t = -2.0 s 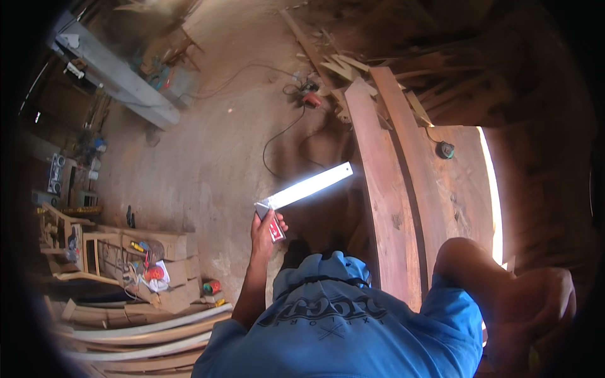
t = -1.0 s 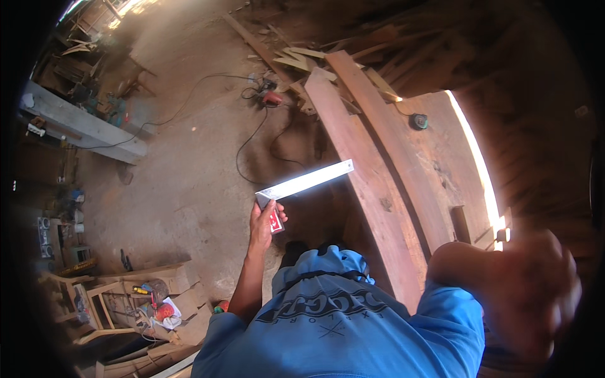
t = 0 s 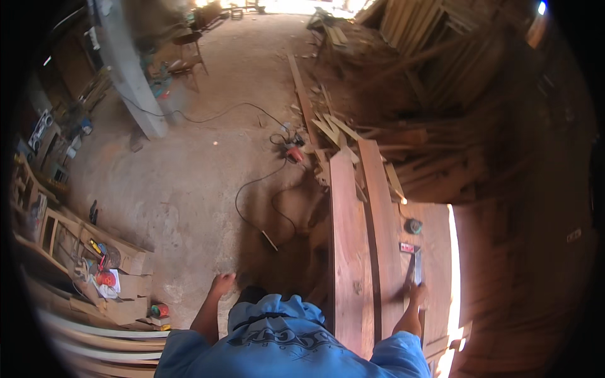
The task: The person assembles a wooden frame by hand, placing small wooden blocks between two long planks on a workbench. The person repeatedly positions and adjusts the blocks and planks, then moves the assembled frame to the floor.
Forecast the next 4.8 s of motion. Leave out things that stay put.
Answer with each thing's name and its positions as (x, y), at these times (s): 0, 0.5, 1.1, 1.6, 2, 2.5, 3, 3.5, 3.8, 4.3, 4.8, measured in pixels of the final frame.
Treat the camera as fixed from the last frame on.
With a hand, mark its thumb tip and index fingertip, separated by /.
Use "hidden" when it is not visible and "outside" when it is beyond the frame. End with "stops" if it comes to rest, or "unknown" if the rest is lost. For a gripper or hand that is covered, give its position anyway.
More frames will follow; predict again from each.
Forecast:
cross-shaped wooden marking gauge: hidden hidden (88, 269) (88, 269) (91, 263) (73, 276) (165, 346) (208, 322) (218, 343) outside outside
left hand: (235, 275)/(233, 277) (228, 287)/(228, 295) (152, 301)/(158, 305) (193, 331)/(195, 327) (146, 303)/(154, 303) (153, 299)/(164, 298) (171, 346)/(170, 344) (216, 316)/(212, 320) (228, 342)/(223, 343) outside unknown
right hand: (412, 284)/(418, 287) (279, 218)/(278, 218) (162, 264)/(168, 264) (99, 273)/(101, 273) (93, 267)/(91, 265) (69, 274)/(69, 273) (136, 333)/(145, 336) (178, 339)/(182, 330) (188, 365)/(189, 352) outside unknown

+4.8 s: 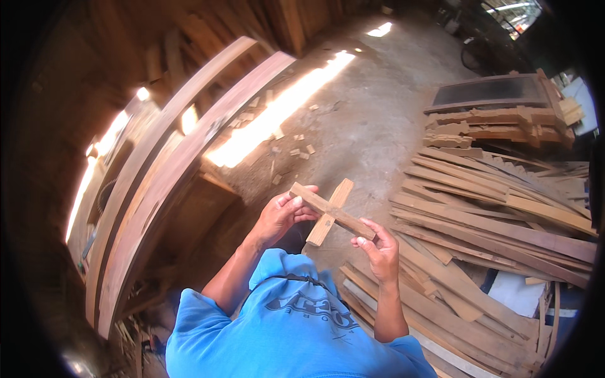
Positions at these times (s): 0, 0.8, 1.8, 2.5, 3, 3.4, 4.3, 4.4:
cross-shaped wooden marking gauge: (332, 212) (364, 59) (312, 13) (249, 8) (241, 9) (237, 14) (257, 55) (264, 58)
long pinkish plank with dark knot: (168, 175) (168, 175) (168, 175) (168, 175) (192, 140) (184, 124) (180, 132) (183, 134)
left hand: (299, 197)/(314, 188) (345, 52)/(348, 51) (304, 10)/(289, 14) (287, 95)/(289, 101) (278, 87)/(276, 95) (274, 74)/(276, 87) (274, 81)/(272, 87) (270, 84)/(267, 86)
right hand: (359, 239)/(360, 221) (396, 66)/(392, 53) outside/(292, 18) outside/(236, 8) (237, 1)/(230, 11) (232, 7)/(231, 14) (259, 47)/(259, 54) (269, 51)/(261, 57)

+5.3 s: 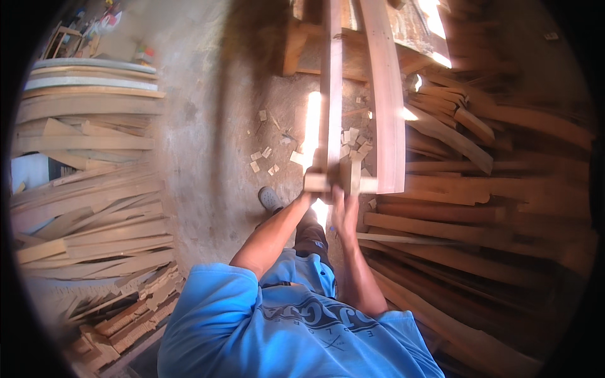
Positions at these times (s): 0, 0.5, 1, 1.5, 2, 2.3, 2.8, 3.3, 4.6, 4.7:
cross-shaped wooden marking gauge: (347, 180) (347, 159) (344, 178) (346, 167) (347, 160) (346, 129) (347, 187) (346, 31) (348, 36) (349, 37)
long pinkish plank with dark knot: (333, 28) (334, 46) (335, 52) (335, 28) (336, 27) (336, 22) outside outside outside outside
left hand: (322, 162)/(328, 167) (319, 162)/(326, 165) (311, 155)/(332, 161) (314, 148)/(332, 152) (313, 149)/(327, 153) (312, 147)/(330, 153) (317, 153)/(319, 157) (332, 84)/(323, 66) (328, 70)/(324, 48) (322, 67)/(323, 49)
right hand: (336, 181)/(343, 167) (335, 178)/(342, 163) (333, 187)/(343, 172) (337, 161)/(346, 147) (335, 160)/(342, 149) (337, 136)/(341, 130) (336, 192)/(341, 182) (341, 34)/(346, 33) (340, 36)/(339, 41) (339, 38)/(340, 41)

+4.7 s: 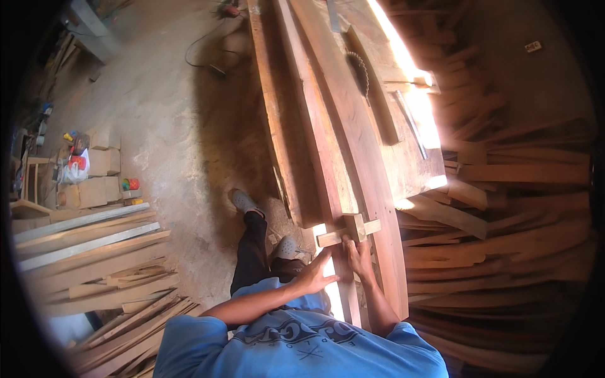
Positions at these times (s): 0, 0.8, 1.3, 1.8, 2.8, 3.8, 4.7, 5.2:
cross-shaped wooden marking gauge: (353, 230) (339, 200) (340, 202) (351, 238) (311, 63) (314, 71) (291, 6) outside
long pinkish plank with dark knot: (316, 137) (311, 125) (309, 127) (312, 128) (308, 102) (311, 110) (290, 38) (288, 30)
left hand: (336, 276)/(331, 247) (318, 112)/(295, 97) (316, 113)/(294, 99) (320, 113)/(296, 99) (320, 130)/(300, 106) (324, 132)/(301, 104) (288, 32)/(278, 22) (292, 27)/(277, 17)
right hand: (345, 239)/(344, 235) (334, 215)/(345, 195) (335, 215)/(344, 195) (346, 242)/(349, 228) (306, 71)/(310, 66) (309, 78)/(313, 72) (285, 7)/(290, 5) outside

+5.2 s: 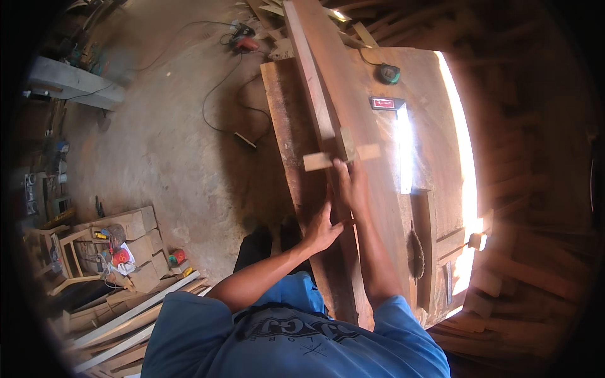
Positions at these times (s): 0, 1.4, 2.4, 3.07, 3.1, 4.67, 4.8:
cross-shaped wooden marking gauge: (344, 152) (318, 33) (301, 12) (380, 115) (383, 133) (354, 239) (360, 273)
long pinkish plank with dark knot: (347, 232) (325, 136) (313, 111) (330, 150) (332, 162) (325, 256) (330, 270)
left hand: (352, 219)/(327, 182) (321, 84)/(300, 65) (317, 82)/(295, 56) (323, 96)/(301, 85) (326, 108)/(305, 100) (304, 255)/(320, 240) (303, 260)/(332, 254)
right hand: (338, 153)/(345, 134) (311, 40)/(313, 42) (295, 17)/(304, 10) (372, 110)/(375, 111) (378, 133)/(381, 133) (351, 254)/(354, 244) (353, 281)/(358, 272)

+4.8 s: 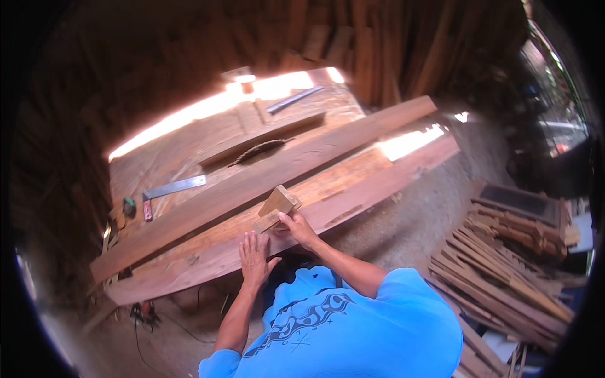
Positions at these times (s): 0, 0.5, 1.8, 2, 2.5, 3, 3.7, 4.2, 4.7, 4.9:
cross-shaped wooden marking gauge: (277, 208) (392, 246) (385, 292) (380, 289) (375, 285) (423, 209) (438, 155) (446, 152) stops
long pinkish plank with dark knot: (285, 233) (323, 209) (350, 186) (357, 194) (354, 195) (360, 199) (381, 185) (381, 181) stops
left hand: (279, 259)/(267, 237) (346, 226)/(348, 199) (401, 151)/(387, 146) (410, 148)/(402, 151) (413, 163)/(414, 157) (399, 174)/(398, 166) (415, 168)/(414, 157) stops
right hand: (283, 215)/(280, 208) (393, 251)/(388, 249) (390, 292)/(381, 298) (387, 290)/(378, 297) (381, 286)/(373, 291) (429, 210)/(419, 215) (438, 150)/(439, 158) (442, 146)/(440, 155) stops

